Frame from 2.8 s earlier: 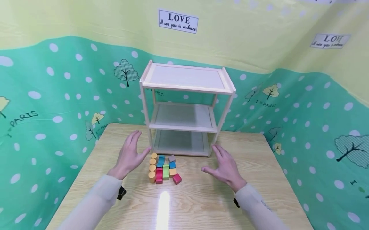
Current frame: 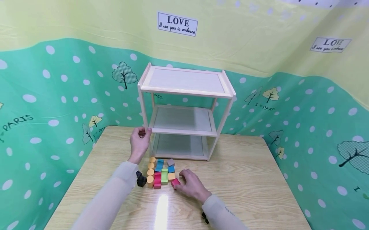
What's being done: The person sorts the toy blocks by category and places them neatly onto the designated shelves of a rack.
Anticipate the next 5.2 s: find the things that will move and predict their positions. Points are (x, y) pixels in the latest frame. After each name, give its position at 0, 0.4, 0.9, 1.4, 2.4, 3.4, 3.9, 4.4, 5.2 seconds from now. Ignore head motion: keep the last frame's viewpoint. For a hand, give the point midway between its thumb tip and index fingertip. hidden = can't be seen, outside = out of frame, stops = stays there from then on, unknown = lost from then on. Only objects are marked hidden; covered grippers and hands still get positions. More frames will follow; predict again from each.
red cube block: (176, 183) (175, 183) (177, 182) (177, 182) (181, 181) (184, 177) (188, 172) (191, 166) (195, 146)
right hand: (175, 183) (173, 185) (174, 185) (175, 185) (178, 184) (181, 179) (185, 174) (187, 167) (191, 147)

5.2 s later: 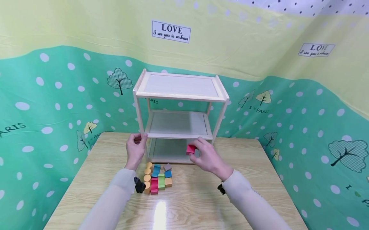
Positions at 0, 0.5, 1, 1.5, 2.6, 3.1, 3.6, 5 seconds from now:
red cube block: (191, 149) (188, 142) (185, 137) (179, 131) (170, 120) (165, 108) (160, 94) (152, 86)
right hand: (188, 151) (185, 144) (182, 138) (176, 131) (166, 120) (161, 108) (155, 92) (148, 85)

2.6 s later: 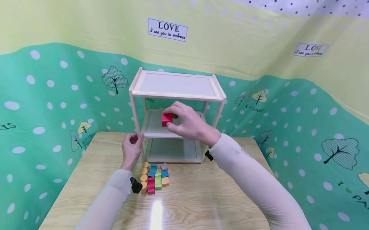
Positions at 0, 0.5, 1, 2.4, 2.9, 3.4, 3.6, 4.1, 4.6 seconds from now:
red cube block: (167, 119) (162, 108) (157, 93) (149, 85) stops
right hand: (163, 120) (158, 107) (152, 92) (145, 84) (144, 84) (149, 80) (152, 81) (159, 87) (162, 95)

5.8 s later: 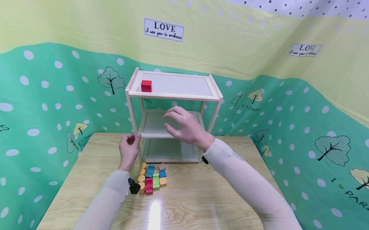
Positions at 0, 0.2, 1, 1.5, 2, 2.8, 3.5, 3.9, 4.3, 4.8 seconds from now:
right hand: (162, 122) (163, 125) (166, 135) (166, 143) (165, 151) (163, 160) (161, 173) (160, 178) (160, 180) (159, 183)

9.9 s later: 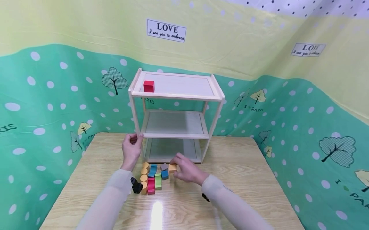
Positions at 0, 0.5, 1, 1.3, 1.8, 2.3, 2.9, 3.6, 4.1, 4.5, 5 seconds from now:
orange cube block: (172, 168) (174, 161) (173, 153) (173, 148) (174, 142) (175, 133) (174, 120) (173, 100) (170, 91) (170, 87) (167, 87)
right hand: (169, 170) (170, 164) (170, 155) (170, 150) (171, 143) (172, 134) (171, 120) (169, 99) (167, 90) (166, 85) (164, 85)

